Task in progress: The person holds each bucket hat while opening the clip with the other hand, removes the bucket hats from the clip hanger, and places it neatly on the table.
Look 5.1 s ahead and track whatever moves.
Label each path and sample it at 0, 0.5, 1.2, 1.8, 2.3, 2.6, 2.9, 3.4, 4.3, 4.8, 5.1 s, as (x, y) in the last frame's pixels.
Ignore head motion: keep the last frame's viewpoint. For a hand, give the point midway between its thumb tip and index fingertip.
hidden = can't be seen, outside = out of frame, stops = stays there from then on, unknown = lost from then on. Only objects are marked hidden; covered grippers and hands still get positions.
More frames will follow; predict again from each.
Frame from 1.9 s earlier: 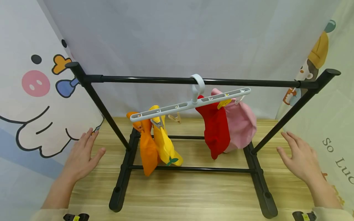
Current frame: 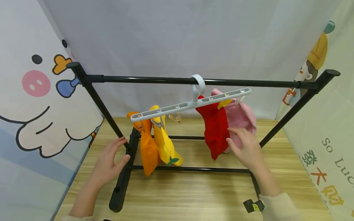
orange bucket hat: (147, 146) (147, 146) (147, 146) (147, 146) (147, 147) (146, 148) (145, 151) (141, 142) (140, 153) stops
left hand: (129, 146) (135, 147) (141, 147) (146, 151) (146, 152) (146, 155) (145, 159) (147, 159) (143, 161) stops
right hand: (223, 134) (207, 134) (186, 131) (164, 133) (151, 132) (146, 132) (142, 132) (137, 132) stops

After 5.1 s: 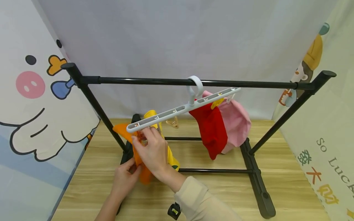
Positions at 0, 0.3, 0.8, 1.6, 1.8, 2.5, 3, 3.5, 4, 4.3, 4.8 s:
orange bucket hat: (136, 153) (134, 159) (129, 155) (117, 168) (110, 166) (93, 161) (87, 160) (90, 158) (93, 157) (92, 155) (91, 150)
left hand: (141, 162) (138, 162) (130, 155) (112, 149) (107, 147) (87, 144) (81, 143) (86, 142) (88, 140) (87, 138) (85, 133)

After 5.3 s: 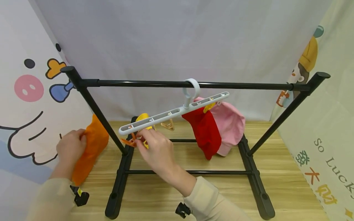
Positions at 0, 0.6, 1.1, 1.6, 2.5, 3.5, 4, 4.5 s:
orange bucket hat: (92, 147) (108, 149) (109, 157) (91, 164) (98, 163) (98, 162) (100, 154) (102, 149)
left hand: (90, 133) (108, 139) (113, 148) (118, 155) (100, 170) (112, 175) (115, 165) (116, 159)
right hand: (137, 137) (142, 133) (141, 133) (141, 133) (142, 133) (143, 133) (146, 132) (149, 131)

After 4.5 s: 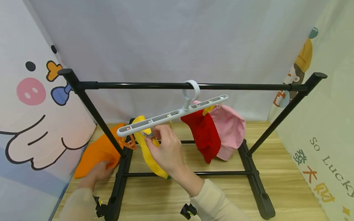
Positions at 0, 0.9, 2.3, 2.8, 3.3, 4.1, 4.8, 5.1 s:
left hand: (115, 162) (115, 160) (129, 157) (143, 163) (151, 163) (150, 162) (143, 163) (145, 164)

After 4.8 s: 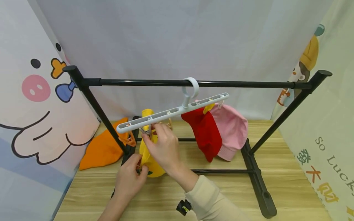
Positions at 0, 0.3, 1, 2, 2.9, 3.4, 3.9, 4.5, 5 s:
yellow bucket hat with green sprout: (149, 153) (148, 154) (150, 157) (153, 161) (156, 165) (155, 172) (153, 172) (142, 162) (131, 157)
left hand: (144, 160) (147, 161) (149, 161) (145, 155) (147, 155) (149, 157) (146, 155) (135, 149) (123, 146)

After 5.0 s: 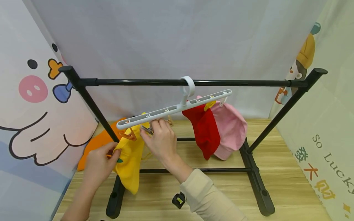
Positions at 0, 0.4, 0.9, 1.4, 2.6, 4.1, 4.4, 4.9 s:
yellow bucket hat with green sprout: (129, 157) (119, 158) (102, 163) (87, 171) (103, 171) (90, 186) (89, 185) (89, 182)
left hand: (122, 146) (111, 148) (94, 149) (79, 156) (93, 178) (110, 192) (110, 191) (113, 189)

